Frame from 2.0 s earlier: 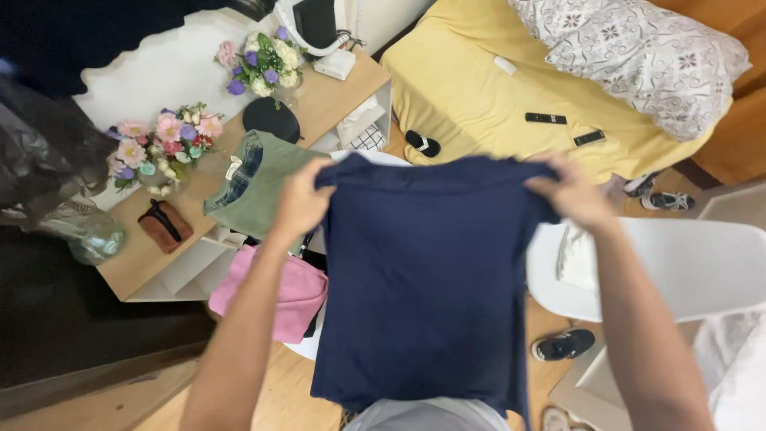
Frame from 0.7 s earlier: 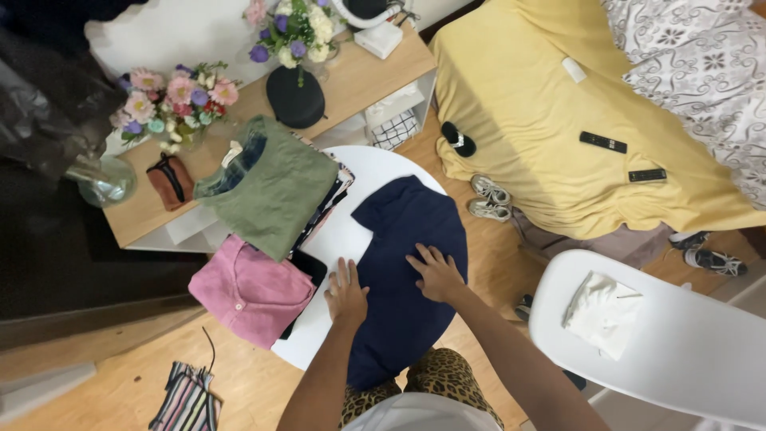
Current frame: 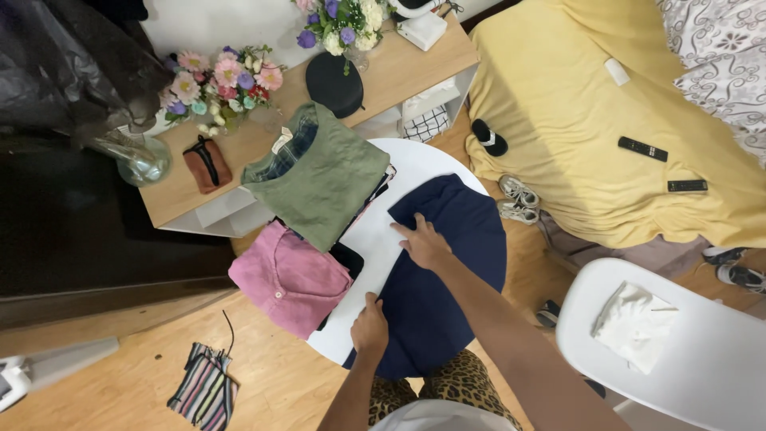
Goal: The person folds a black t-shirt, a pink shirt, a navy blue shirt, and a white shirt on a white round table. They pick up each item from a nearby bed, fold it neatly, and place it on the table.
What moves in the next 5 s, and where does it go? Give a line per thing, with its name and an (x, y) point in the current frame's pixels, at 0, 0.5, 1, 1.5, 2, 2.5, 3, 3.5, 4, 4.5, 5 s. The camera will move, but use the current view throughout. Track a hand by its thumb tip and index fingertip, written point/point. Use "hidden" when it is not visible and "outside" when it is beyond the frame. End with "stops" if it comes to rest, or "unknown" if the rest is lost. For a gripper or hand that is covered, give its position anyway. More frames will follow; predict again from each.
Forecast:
navy blue shirt with red flower: (437, 275) (426, 280) (419, 275) (428, 273) (433, 280) (416, 278) (414, 276) (414, 276) (419, 280) (418, 273) (418, 262)
left hand: (379, 301)/(373, 300) (379, 339)/(371, 326) (351, 301)/(345, 288) (372, 330)/(362, 312) (358, 345)/(358, 320) (327, 339)/(306, 317) (346, 366)/(340, 340) (342, 318)/(337, 326) (338, 327)/(314, 331) (355, 328)/(345, 322) (352, 327)/(329, 325)
right hand: (402, 242)/(394, 221) (394, 211)/(411, 184) (430, 164)/(432, 147) (454, 200)/(463, 180) (456, 220)/(454, 205) (433, 218)/(437, 189) (440, 233)/(437, 210) (441, 250)/(433, 226) (443, 244)/(435, 225) (448, 218)/(435, 193) (437, 195)/(430, 175)

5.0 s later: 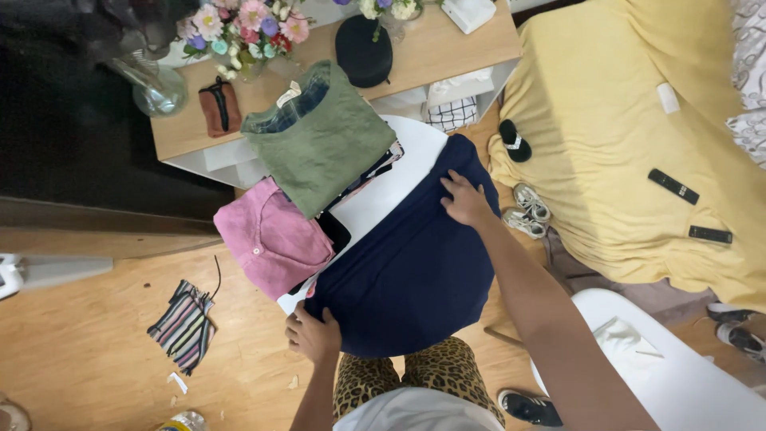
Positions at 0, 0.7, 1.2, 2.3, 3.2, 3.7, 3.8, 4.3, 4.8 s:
navy blue shirt with red flower: (407, 263) (410, 263) (418, 262) (414, 265) (402, 260) (401, 265) (398, 264) (404, 263) (390, 274)
left hand: (326, 310)/(304, 303) (450, 334)/(452, 306) (461, 339)/(452, 300) (382, 372)/(388, 353) (339, 334)/(333, 320) (308, 358)/(321, 338) (308, 360)/(321, 339) (326, 341)/(318, 327) (306, 329)/(291, 305)
right hand: (444, 202)/(443, 179) (491, 285)/(463, 286) (496, 280)/(524, 261) (516, 260)/(539, 238) (453, 236)/(455, 204) (456, 237)/(461, 204) (457, 239)/(466, 205) (355, 356)/(354, 340) (377, 367)/(392, 365)

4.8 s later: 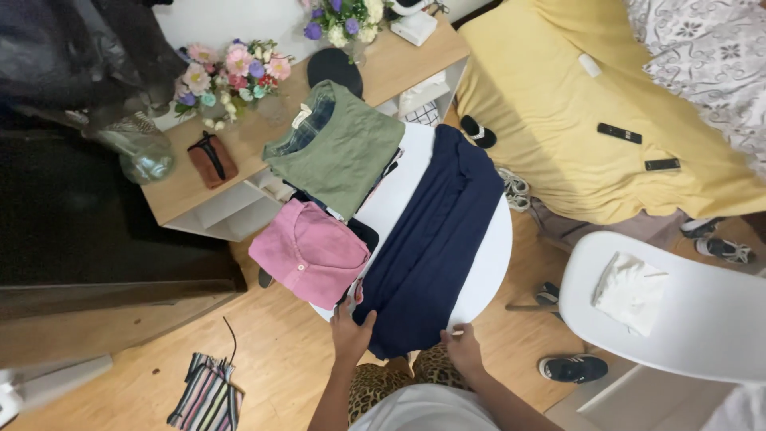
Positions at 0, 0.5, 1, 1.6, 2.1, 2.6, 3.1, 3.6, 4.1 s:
navy blue shirt with red flower: (431, 239) (442, 250) (450, 274) (462, 236) (457, 237) (463, 248) (456, 250) (456, 247) (460, 233)
left hand: (371, 313)/(349, 296) (388, 332)/(385, 318) (401, 367)/(384, 333) (412, 247)/(390, 241) (415, 293)/(405, 293) (425, 276)/(409, 265) (407, 245)/(405, 247) (424, 210)/(412, 208) (428, 209)/(410, 198)
right hand: (443, 331)/(454, 327) (429, 349)/(422, 349) (463, 376)/(480, 353) (514, 263)/(528, 261) (482, 311)/(500, 288) (505, 271)/(514, 256) (503, 245)/(507, 245) (494, 213)/(501, 209) (500, 210)/(508, 196)

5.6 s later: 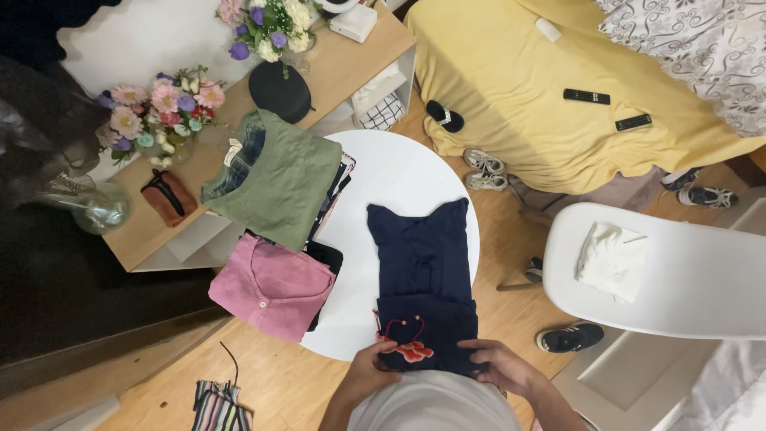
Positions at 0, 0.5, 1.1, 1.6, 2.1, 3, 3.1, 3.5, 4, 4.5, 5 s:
navy blue shirt with red flower: (424, 287) (429, 243) (423, 234) (431, 231) (465, 226) (284, 336) (262, 329) (271, 292) (260, 284) stops
left hand: (400, 376)/(396, 344) (394, 233)/(369, 210) (410, 256)/(371, 237) (417, 231)/(402, 214) (474, 275)/(478, 247) (242, 326)/(267, 311) (222, 313)/(248, 299) (238, 272)/(231, 253) (268, 319)/(258, 284) (273, 309)/(266, 287) (374, 303)/(377, 287)
right hand: (472, 360)/(457, 346) (472, 213)/(471, 216) (455, 273)/(446, 240) (439, 248)/(447, 221) (480, 212)/(468, 211) (333, 313)/(312, 314) (310, 312)/(288, 312) (312, 299)/(326, 285) (274, 321)/(279, 292) (326, 310)/(329, 290) (419, 264)/(426, 241)

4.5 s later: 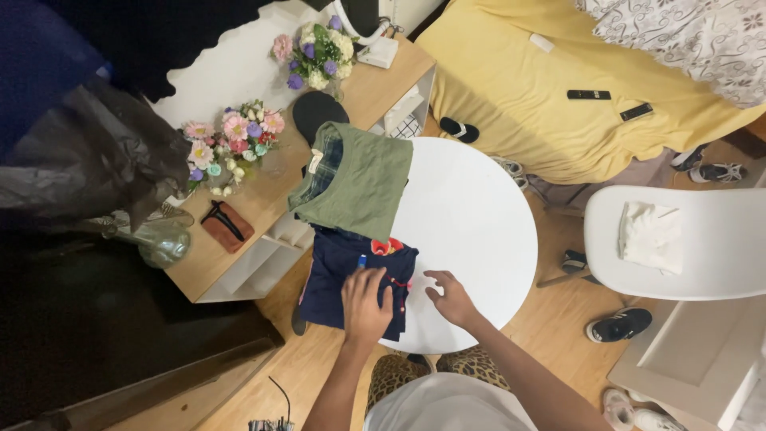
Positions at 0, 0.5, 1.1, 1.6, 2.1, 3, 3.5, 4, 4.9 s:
folded white collared shirt: (651, 236) (651, 236) (651, 236) (651, 236) (651, 236) (638, 234) (619, 255) (656, 260) (573, 302)
left hand: (389, 288)/(381, 267) (480, 273)/(480, 257) (552, 186)/(545, 162) (620, 173)/(616, 148) (698, 169)/(680, 154) (629, 254)/(605, 245) (620, 264)/(608, 263) (672, 268)/(661, 256) (547, 312)/(539, 275)
right hand: (427, 290)/(425, 272) (508, 234)/(510, 213) (604, 163)/(624, 125) (662, 165)/(691, 135) (752, 166)/outside (662, 249)/(684, 238) (630, 279)/(635, 275) (697, 279)/(673, 274) (647, 296)/(628, 260)

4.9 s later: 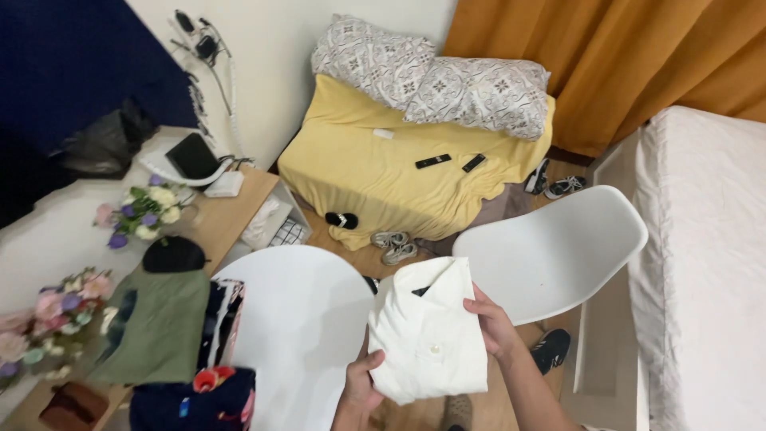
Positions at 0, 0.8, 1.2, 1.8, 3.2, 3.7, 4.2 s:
folded white collared shirt: (427, 330) (360, 367) (291, 392) outside outside stops
stack of folded clothes topped by green shirt: (156, 326) (156, 326) (156, 326) (156, 326) (156, 326) (176, 346) (220, 323)
left hand: (385, 352)/(388, 318) (326, 372)/(324, 359) (258, 401)/(256, 385) outside (106, 367)/(86, 353) (121, 346)/(132, 334) (164, 321)/(177, 312)
right hand: (465, 302)/(451, 275) (389, 342)/(375, 336) (319, 382)/(318, 352) outside/(169, 413) (226, 334)/(251, 326) (221, 331)/(237, 336) (260, 320)/(249, 325)

